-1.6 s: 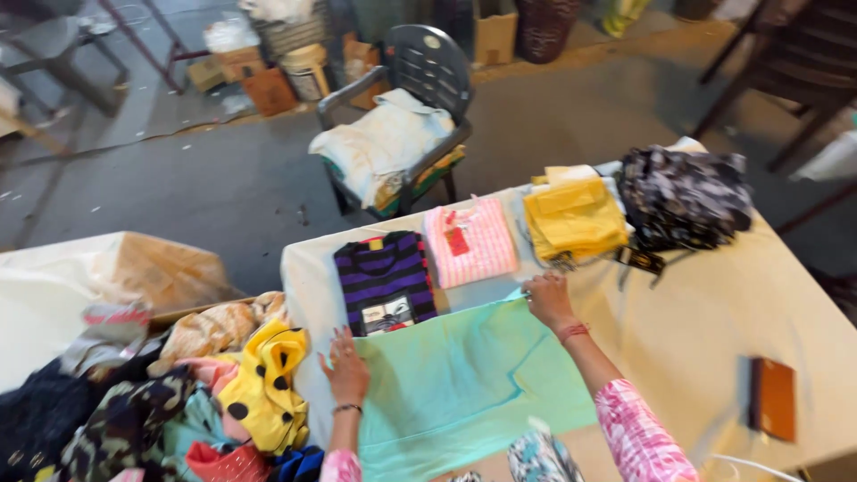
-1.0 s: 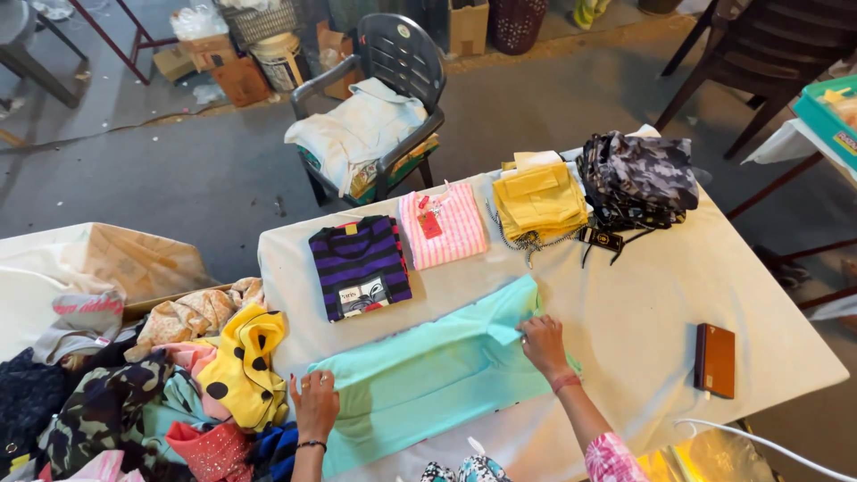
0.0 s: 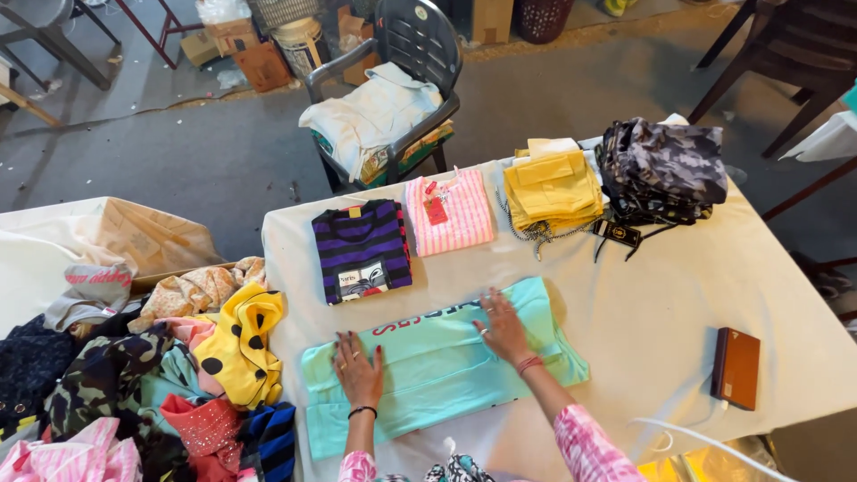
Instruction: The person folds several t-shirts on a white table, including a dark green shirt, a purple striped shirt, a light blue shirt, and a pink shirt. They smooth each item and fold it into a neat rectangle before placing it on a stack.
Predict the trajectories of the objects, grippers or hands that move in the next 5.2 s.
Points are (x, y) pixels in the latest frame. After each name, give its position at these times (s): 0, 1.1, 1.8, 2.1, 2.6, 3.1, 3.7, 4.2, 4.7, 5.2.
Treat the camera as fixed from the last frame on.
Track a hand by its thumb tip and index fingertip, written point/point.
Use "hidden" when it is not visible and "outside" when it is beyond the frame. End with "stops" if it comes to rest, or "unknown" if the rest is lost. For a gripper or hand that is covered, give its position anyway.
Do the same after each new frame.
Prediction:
mint green printed t-shirt: (442, 363) (451, 364) (451, 365) (451, 371) (456, 371) (479, 359) (502, 350) stops
left hand: (380, 349)/(353, 331) (349, 380)/(318, 370) (316, 372)/(305, 375) (328, 391)/(306, 387) (339, 382)/(319, 393) (393, 359)/(377, 359) (538, 330)/(518, 320) (499, 367)/(487, 344) (477, 359)/(469, 329) (470, 341)/(443, 308)
right hand: (480, 322)/(484, 297) (567, 379)/(579, 349) (582, 389)/(598, 365) (579, 392)/(595, 368) (582, 392)/(598, 366) (580, 388)/(597, 364) (577, 390)/(593, 366) (570, 394)/(586, 367) (485, 362)/(487, 337) (494, 320)/(497, 290)

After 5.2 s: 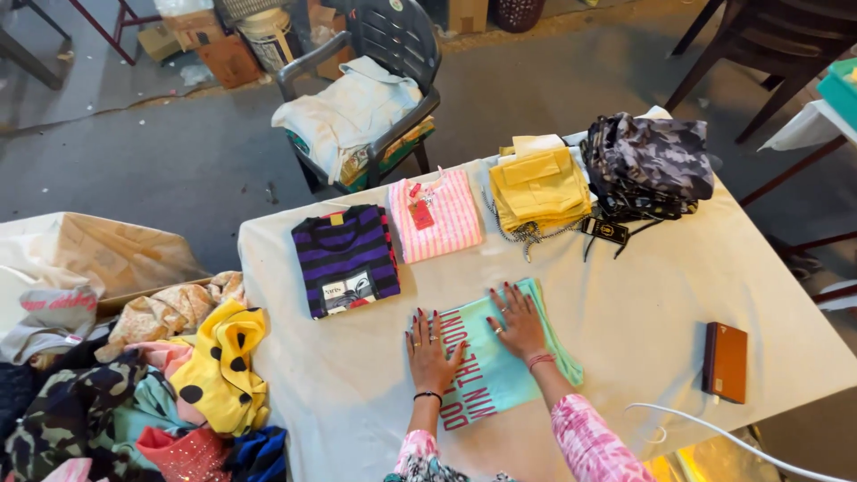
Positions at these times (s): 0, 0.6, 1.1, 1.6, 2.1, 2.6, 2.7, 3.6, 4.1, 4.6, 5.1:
mint green printed t-shirt: (493, 352) (489, 355) (495, 356) (492, 363) (514, 403) (460, 384) (459, 383) (367, 266) (348, 245) (359, 254) (359, 254)
left hand: (462, 344)/(434, 312) (452, 359)/(427, 330) (473, 441)/(426, 389) (534, 396)/(515, 354) (516, 446)/(536, 418) (407, 371)/(407, 378) (412, 383)/(402, 382) (331, 293)/(317, 261) (321, 302)/(307, 296) (371, 381)/(355, 363) (391, 453)/(370, 432)
right hand: (486, 321)/(488, 291) (542, 353)/(553, 322) (557, 364)/(576, 352) (535, 361)/(526, 353) (528, 374)/(521, 349) (496, 362)/(495, 350) (499, 362)/(498, 350) (422, 255)/(405, 226) (403, 276)/(405, 264) (458, 361)/(454, 356) (481, 375)/(476, 369)

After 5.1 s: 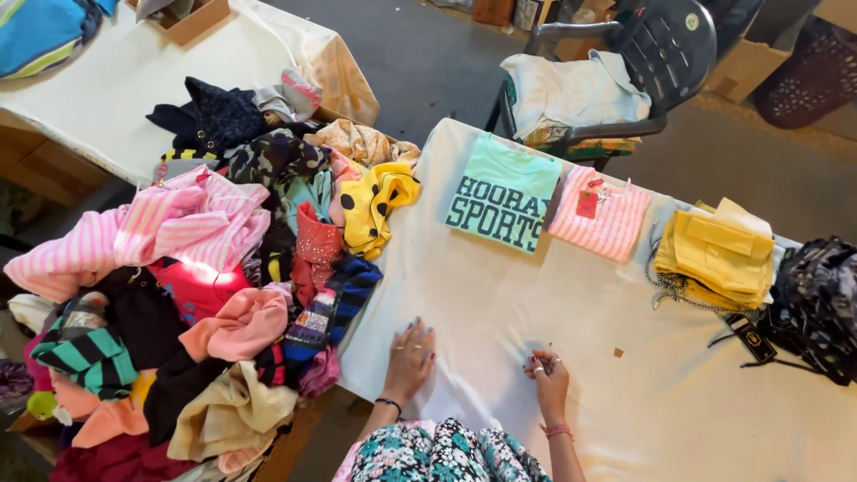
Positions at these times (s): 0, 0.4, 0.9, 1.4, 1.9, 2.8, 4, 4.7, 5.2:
peach pink t-shirt: (238, 324) (234, 329) (309, 254) (508, 363) (529, 379) (496, 394) (609, 322) (582, 366) (578, 396)
left hand: (431, 352)/(427, 326) (285, 323)/(262, 310) (365, 253)/(341, 246) (556, 410)/(557, 402) (527, 393)/(528, 384) (501, 427)/(503, 416) (451, 304)/(465, 294) (506, 422)/(507, 416) (502, 357)/(518, 375)
right hand: (536, 359)/(534, 351) (541, 376)/(539, 368) (542, 379)/(541, 374) (543, 398)/(587, 376) (560, 393)/(567, 380) (570, 454)/(571, 423) (696, 420)/(696, 398) (504, 426)/(527, 389) (519, 455)/(511, 445)

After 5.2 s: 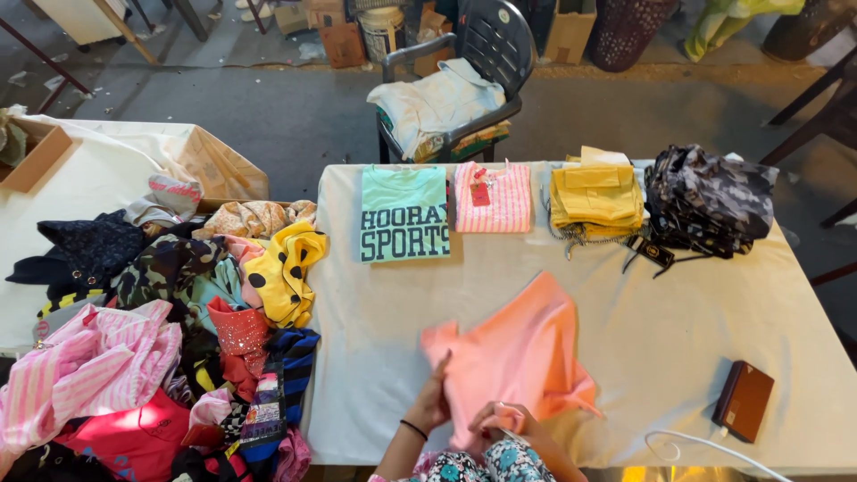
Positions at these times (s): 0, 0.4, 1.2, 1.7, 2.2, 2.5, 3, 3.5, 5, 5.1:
peach pink t-shirt: (516, 361) (474, 356) (443, 306) (452, 313) (472, 368) (500, 335) (482, 266) (476, 324) stops
left hand: (450, 357)/(472, 367) (388, 326)/(406, 322) (463, 390)/(465, 386) (462, 384)/(467, 381) (374, 364)/(386, 355) (384, 297)/(398, 291) (372, 328)/(381, 331) (370, 396)/(365, 395) (371, 371)/(360, 380) (371, 374)/(361, 383)
right hand: (489, 439)/(480, 434) (540, 352)/(533, 350) (515, 354)/(522, 346) (504, 394)/(493, 389) (556, 438)/(548, 421) (609, 325)/(601, 321) (619, 342)/(615, 327) (597, 416)/(583, 400) (579, 373)/(594, 374) (580, 374)/(590, 376)

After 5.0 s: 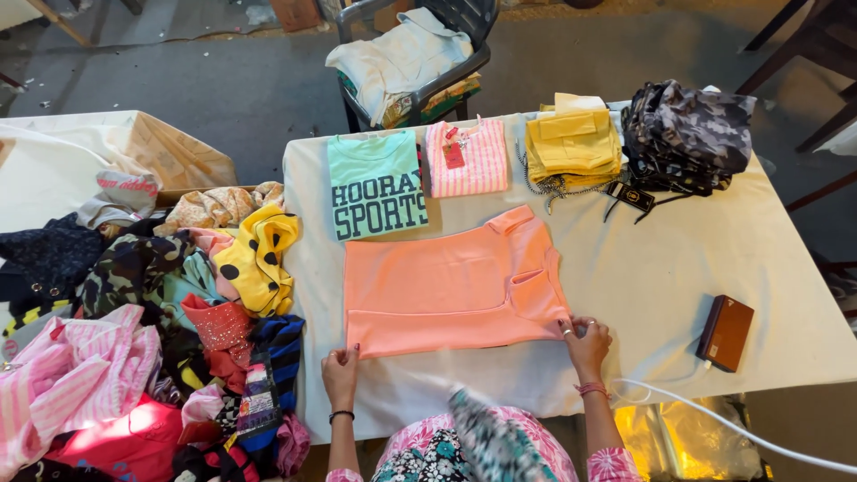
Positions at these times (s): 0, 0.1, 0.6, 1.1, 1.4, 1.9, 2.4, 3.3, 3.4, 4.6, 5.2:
peach pink t-shirt: (453, 288) (454, 286) (456, 289) (457, 305) (459, 308) (459, 303) (452, 305) (451, 313) (449, 316) (453, 322) (456, 321)
left hand: (357, 345)/(347, 355) (358, 348)/(348, 358) (360, 348)/(335, 349) (354, 365)/(349, 380) (375, 351)/(345, 342) (399, 319)/(370, 300) (376, 268)/(370, 247) (360, 319)/(363, 312) (368, 323)/(366, 314) (422, 309)/(406, 282) (420, 311)/(406, 284)
right hand: (562, 322)/(577, 321) (564, 324)/(574, 324) (567, 326)/(587, 323) (576, 345)/(583, 353) (562, 338)/(592, 322) (534, 305)/(545, 287) (513, 242)/(512, 228) (540, 313)/(536, 302) (538, 320)/(533, 307) (545, 289)/(549, 290) (541, 309)/(542, 280)

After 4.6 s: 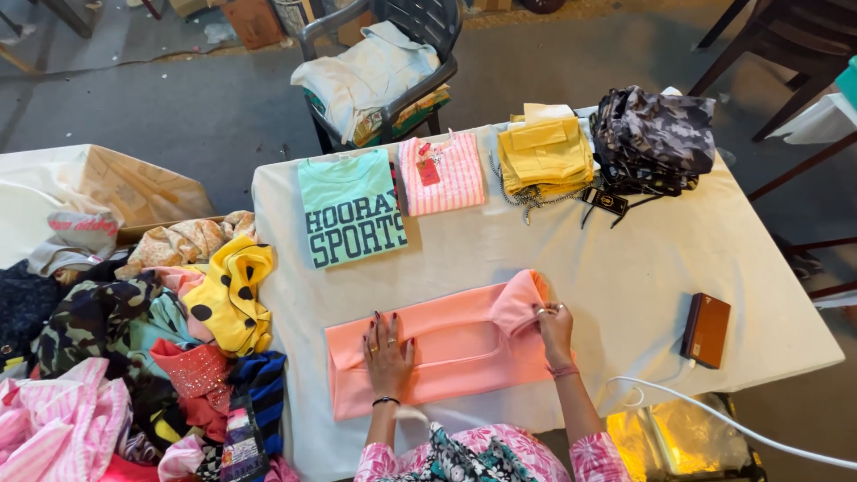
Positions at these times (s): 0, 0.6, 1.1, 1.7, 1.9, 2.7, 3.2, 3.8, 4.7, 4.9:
peach pink t-shirt: (446, 348) (448, 349) (449, 347) (454, 352) (454, 347) (484, 338) (486, 332) (500, 337) stops
left hand: (412, 340)/(394, 313) (411, 342)/(395, 315) (415, 341)/(397, 316) (351, 363)/(316, 364) (351, 358)/(336, 371) (516, 319)/(494, 293) (535, 338)/(530, 324) (499, 353)/(477, 311) (519, 377)/(498, 325) (536, 393)/(540, 350)
right hand: (536, 304)/(540, 305) (534, 327)/(532, 298) (512, 324)/(519, 291) (514, 324)/(519, 293) (512, 324)/(518, 292) (524, 313)/(519, 292) (529, 304)/(527, 288) (485, 332)/(487, 305) (553, 349)/(557, 324) (571, 364)/(573, 336)

